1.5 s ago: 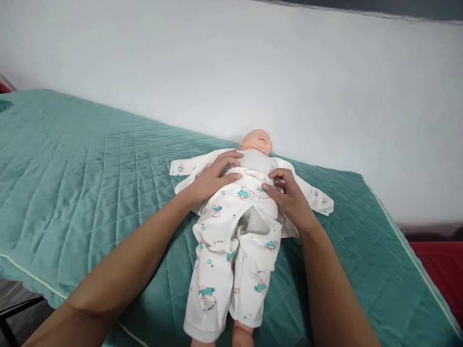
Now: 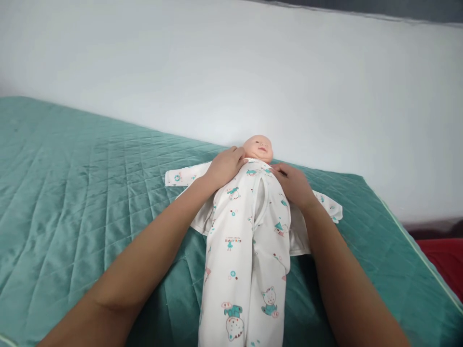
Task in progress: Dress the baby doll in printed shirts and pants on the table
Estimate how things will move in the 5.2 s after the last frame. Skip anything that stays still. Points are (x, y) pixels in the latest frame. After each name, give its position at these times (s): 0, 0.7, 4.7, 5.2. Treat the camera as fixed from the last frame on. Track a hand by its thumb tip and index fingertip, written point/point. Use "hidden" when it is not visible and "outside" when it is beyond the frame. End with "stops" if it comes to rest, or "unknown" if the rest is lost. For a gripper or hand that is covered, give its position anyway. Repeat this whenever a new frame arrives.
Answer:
left hand: (245, 159)/(242, 162) (229, 178)/(237, 167) (224, 177)/(232, 189) (224, 178)/(234, 179)
right hand: (271, 168)/(273, 177) (278, 188)/(270, 173) (274, 197)/(269, 191) unknown

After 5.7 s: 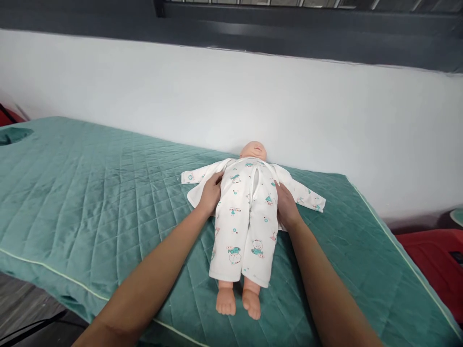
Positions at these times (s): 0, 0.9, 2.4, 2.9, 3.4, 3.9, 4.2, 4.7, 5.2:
white printed baby pants: (245, 218) (246, 228) (249, 228) (252, 243) (246, 240) (253, 237) stops
white printed baby shirt: (250, 181) (250, 181) (250, 181) (250, 181) (250, 181) (250, 181) (250, 181) (252, 187) (251, 191)
left hand: (226, 180)/(231, 173) (208, 265)/(218, 259) (240, 274)/(247, 268) (240, 309)/(247, 311) (203, 299)/(212, 282) (197, 253)/(206, 252) (226, 227)/(233, 221) (237, 220)/(241, 211) (222, 226)/(231, 226)
right hand: (274, 180)/(266, 179) (237, 292)/(237, 274) (268, 283)/(263, 285) (279, 322)/(273, 330) (278, 307)/(267, 309) (277, 238)/(269, 225) (275, 227)/(268, 224) (291, 232)/(285, 242) (291, 240)/(285, 248)

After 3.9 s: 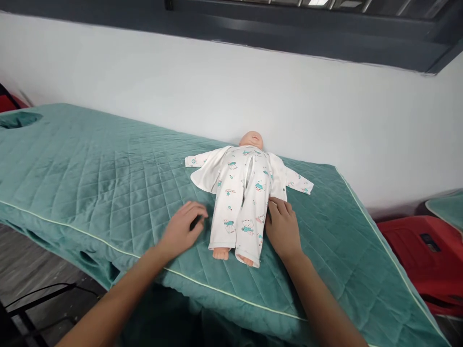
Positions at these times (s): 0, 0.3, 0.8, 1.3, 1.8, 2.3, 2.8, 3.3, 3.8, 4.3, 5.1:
white printed baby shirt: (245, 171) (245, 171) (250, 172) (249, 175) (248, 176) (246, 176) (250, 177) (245, 176) (246, 176) (251, 177) (251, 189)
left hand: (202, 218)/(209, 218) (226, 203)/(232, 198) (235, 198)/(239, 190) (223, 200)/(230, 202) (212, 193)/(218, 189) (207, 187)/(199, 180) (207, 186)/(203, 189) (205, 184)/(204, 187) (212, 171)/(212, 174) (256, 186)/(260, 188) (252, 148)/(253, 151)
right hand: (269, 211)/(263, 201) (268, 203)/(263, 202) (282, 207)/(276, 214) (281, 212)/(275, 218) (295, 209)/(287, 203) (282, 192)/(281, 191) (299, 187)/(300, 192) (267, 174)/(263, 173) (275, 157)/(275, 154) (267, 155)/(264, 153) (264, 155)/(261, 151)

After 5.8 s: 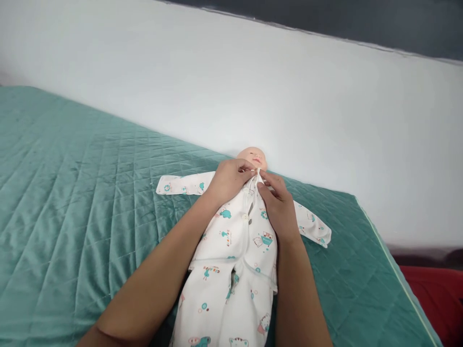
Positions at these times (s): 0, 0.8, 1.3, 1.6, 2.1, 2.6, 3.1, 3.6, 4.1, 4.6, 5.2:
left hand: (255, 171)/(258, 173) (248, 170)/(251, 174) (252, 171)/(253, 175) (254, 171)/(252, 175) (259, 174)/(254, 178) (250, 180)/(250, 181) (255, 178)/(252, 181) (249, 180)/(248, 182) (248, 180)/(245, 181) (247, 180)/(254, 176) (247, 182)/(255, 172)
right hand: (260, 183)/(258, 169) (256, 184)/(254, 173) (253, 185)/(254, 172) (253, 185)/(254, 172) (252, 187)/(253, 174) (253, 188)/(254, 176) (254, 187)/(253, 175) (253, 187)/(253, 177) (255, 185)/(253, 179) stops

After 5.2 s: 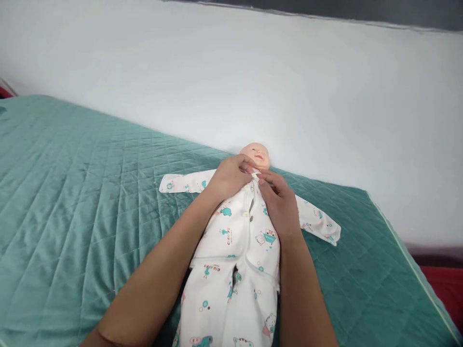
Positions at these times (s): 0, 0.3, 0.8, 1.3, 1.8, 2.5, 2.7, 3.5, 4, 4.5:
left hand: (249, 178)/(257, 168) (250, 177)/(257, 170) (248, 176)/(256, 184) (254, 174)/(256, 179) (252, 170)/(252, 177) (250, 169)/(261, 171) (246, 169)/(257, 168) (246, 195)/(248, 195) (243, 190)/(248, 198) (245, 196)/(246, 197)
right hand: (261, 180)/(256, 177) (262, 179)/(256, 178) (261, 180)/(255, 179) (261, 180)/(255, 184) (263, 181)/(255, 176) (259, 181)/(250, 171) (259, 184)/(250, 171) (253, 213)/(253, 198) (255, 207)/(253, 191) (255, 197)/(248, 189)

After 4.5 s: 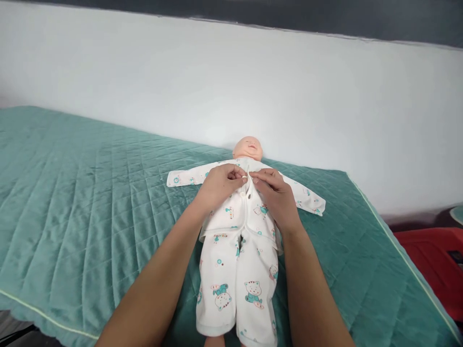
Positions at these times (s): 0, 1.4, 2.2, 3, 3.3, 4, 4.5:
left hand: (246, 179)/(247, 180) (250, 183)/(253, 173) (244, 187)/(249, 172) (246, 184)/(249, 171) (246, 185)/(248, 171) (244, 180)/(249, 175) (242, 193)/(244, 194)
right hand: (254, 178)/(248, 173) (248, 186)/(252, 179) (249, 189)/(253, 180) (248, 188)/(251, 179) (248, 189)/(252, 178) (250, 187)/(255, 179) (258, 180)/(259, 182)

